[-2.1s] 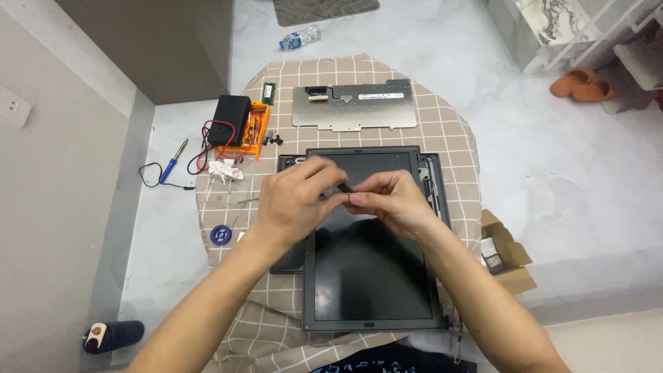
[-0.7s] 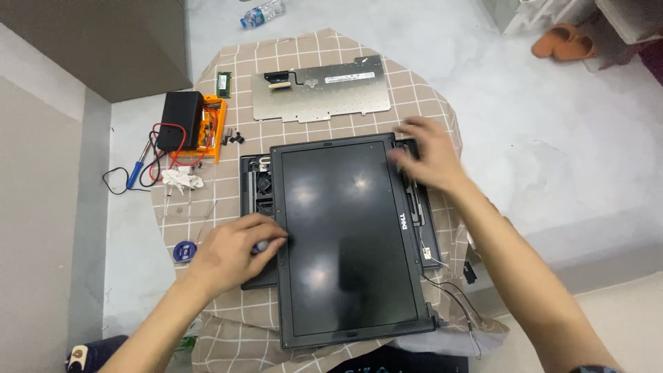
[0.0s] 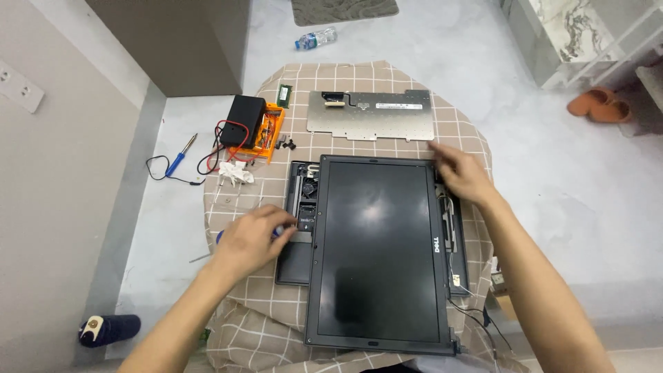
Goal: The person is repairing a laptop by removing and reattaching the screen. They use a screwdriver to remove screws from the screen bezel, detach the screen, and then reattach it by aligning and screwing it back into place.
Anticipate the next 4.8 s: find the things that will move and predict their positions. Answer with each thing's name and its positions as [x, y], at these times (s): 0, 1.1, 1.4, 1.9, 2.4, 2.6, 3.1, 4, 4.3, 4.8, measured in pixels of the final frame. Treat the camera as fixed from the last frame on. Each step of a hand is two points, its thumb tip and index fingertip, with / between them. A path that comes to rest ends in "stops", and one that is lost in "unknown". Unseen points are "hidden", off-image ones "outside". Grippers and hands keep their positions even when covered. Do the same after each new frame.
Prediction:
blue-handled screwdriver: [280, 230] [272, 136] [277, 138] [286, 141] [307, 133] [317, 129] [346, 117] [346, 197] [323, 209] [294, 297]
small black plastic pieces: [286, 143] [284, 138] [293, 148] [294, 149] [297, 147] [294, 149] [356, 127] hidden hidden hidden
left hand: [288, 232]/[292, 224] [278, 143]/[282, 135] [272, 142]/[280, 143] [290, 146]/[292, 140] [290, 154]/[293, 144] [290, 156]/[291, 146] [357, 130]/[359, 119] [363, 207]/[362, 198] [343, 218]/[345, 206] [319, 303]/[299, 303]
right hand: [439, 168]/[427, 144] [417, 167]/[422, 162] [417, 168]/[422, 163] [417, 168]/[421, 163] [417, 169]/[421, 164] [416, 169]/[420, 164] [422, 121]/[398, 126] [514, 258]/[519, 250] [504, 239]/[528, 230] [441, 231]/[445, 228]

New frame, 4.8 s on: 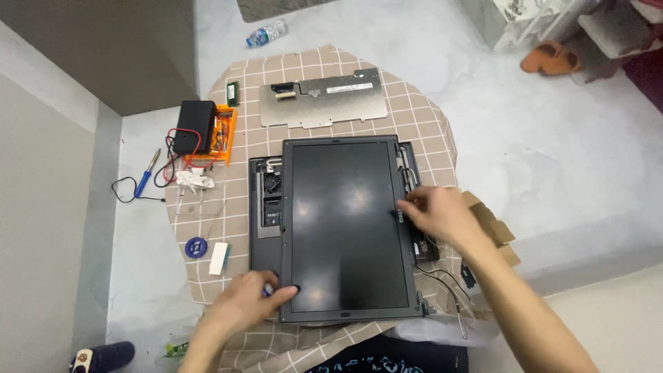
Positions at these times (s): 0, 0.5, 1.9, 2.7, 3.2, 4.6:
Dell laptop screen assembly: [346, 227] [342, 222] [362, 243] [345, 244] [395, 222] [366, 273]
blue-handled screwdriver: [268, 290] [254, 306] [230, 282] [191, 191] [244, 259] [165, 201]
left hand: [293, 292]/[275, 295] [275, 309]/[259, 285] [254, 287]/[263, 279] [226, 204]/[226, 202] [265, 275]/[260, 269] [183, 210]/[126, 176]
right hand: [402, 204]/[407, 201] [397, 187]/[392, 181] [466, 261]/[446, 211] [431, 188]/[419, 172] [391, 143]/[357, 114] [307, 160]/[339, 165]

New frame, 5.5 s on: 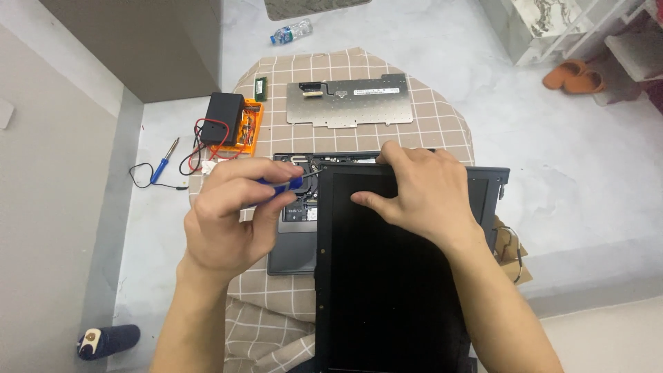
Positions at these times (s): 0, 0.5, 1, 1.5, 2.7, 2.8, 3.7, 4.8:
Dell laptop screen assembly: [399, 271] [393, 266] [382, 265] [397, 266] [407, 274] [408, 276] [415, 283] [374, 263]
blue-handled screwdriver: [282, 186] [301, 171] [307, 166] hidden [299, 204] [295, 235] [299, 246] [300, 131]
left hand: [293, 194]/[263, 190] [307, 177]/[290, 167] [313, 171]/[308, 155] [286, 166]/[247, 182] [293, 239]/[290, 225] [296, 251]/[287, 246] [349, 316]/[290, 260] [327, 116]/[287, 115]
right hand: [357, 197]/[389, 163] [352, 167]/[382, 158] [339, 168]/[367, 162] [359, 168]/[389, 162] [363, 178]/[398, 178] [363, 181]/[401, 182] [368, 192]/[403, 192] [312, 175]/[317, 152]

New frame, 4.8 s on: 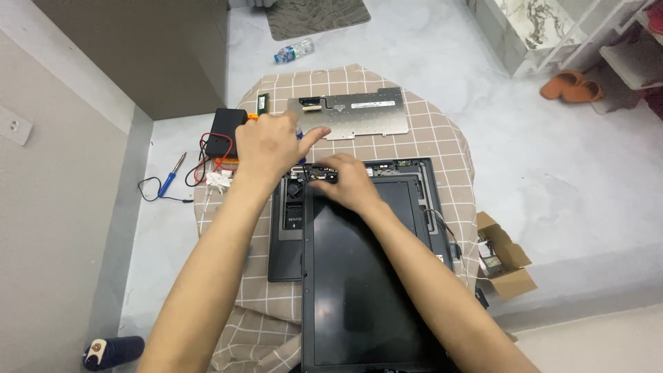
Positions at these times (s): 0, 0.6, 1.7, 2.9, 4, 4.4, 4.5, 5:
Dell laptop screen assembly: [373, 271] [370, 271] [370, 271] [370, 272] [383, 268] [387, 265] [389, 265] [395, 269]
blue-handled screwdriver: [300, 145] [302, 156] [299, 143] [278, 141] [294, 162] [306, 178] [308, 181] [293, 250]
left hand: [325, 131]/[288, 131] [307, 144]/[290, 140] [306, 151]/[287, 141] [274, 141]/[279, 119] [299, 183]/[313, 153] [298, 201]/[301, 182] [302, 207]/[303, 191] [348, 250]/[342, 234]
right hand: [313, 187]/[318, 165] [297, 174]/[298, 159] [299, 170]/[299, 144] [331, 190]/[320, 161] [328, 195]/[338, 170] [329, 198]/[338, 168] [330, 200]/[339, 167] [335, 204]/[340, 172]

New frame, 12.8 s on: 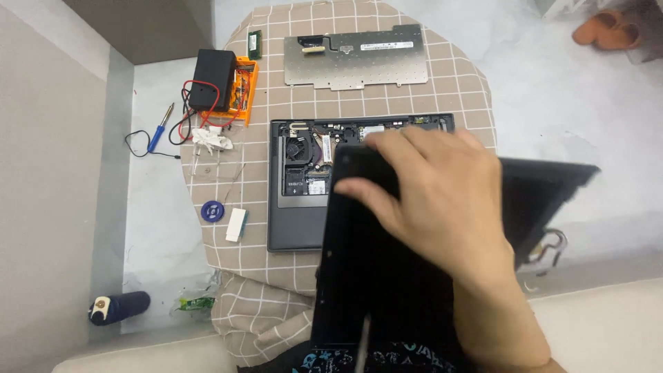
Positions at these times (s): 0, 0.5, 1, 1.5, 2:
Dell laptop screen assembly: [430, 259] [414, 247] [388, 247] stops
blue-handled screwdriver: hidden [288, 344] [224, 325] [220, 313] hidden
right hand: [338, 178]/[373, 142] [342, 146]/[370, 126] [327, 159]/[338, 130] [329, 205]/[328, 157] [432, 148]/[441, 160]

